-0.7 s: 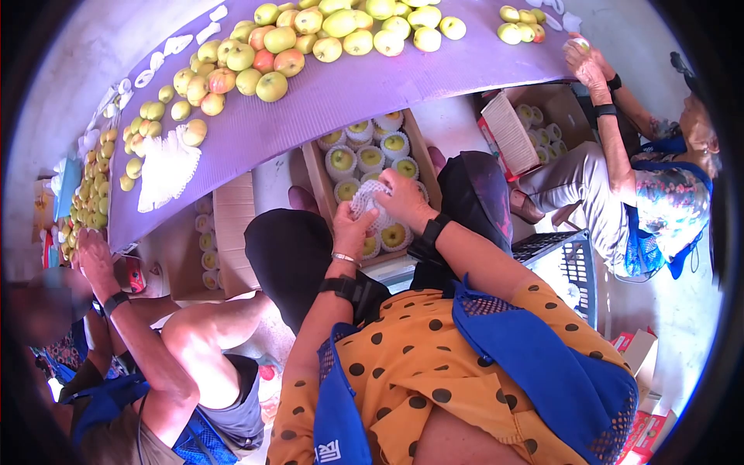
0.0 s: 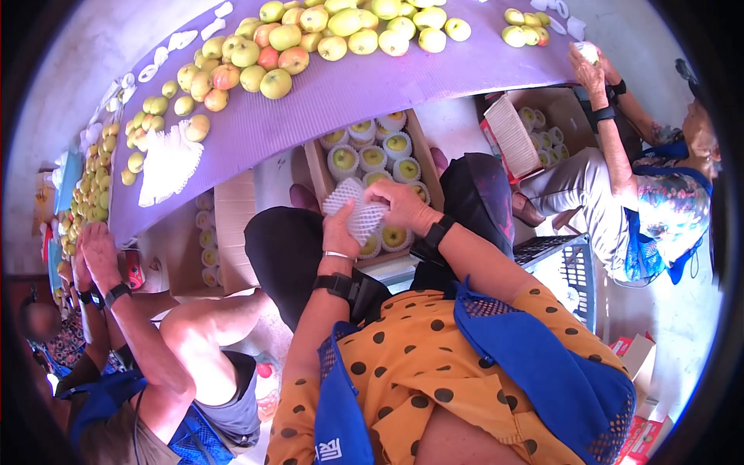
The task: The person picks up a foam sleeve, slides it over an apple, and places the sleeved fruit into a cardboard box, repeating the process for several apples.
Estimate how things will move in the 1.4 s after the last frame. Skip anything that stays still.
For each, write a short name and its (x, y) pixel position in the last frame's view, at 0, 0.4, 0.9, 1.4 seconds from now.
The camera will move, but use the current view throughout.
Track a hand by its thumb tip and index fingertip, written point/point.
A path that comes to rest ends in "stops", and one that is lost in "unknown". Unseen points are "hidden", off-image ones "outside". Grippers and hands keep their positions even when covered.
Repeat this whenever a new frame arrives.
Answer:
apple in white foam net sleeve: (356, 209) (355, 203) (359, 215) (364, 222)
left hand: (349, 200)/(354, 191) (362, 203)/(357, 191) (357, 201)/(355, 194) (347, 195)/(356, 211)
right hand: (381, 205)/(375, 191) (363, 229)/(359, 193) (374, 239)/(369, 230) (365, 239)/(373, 233)

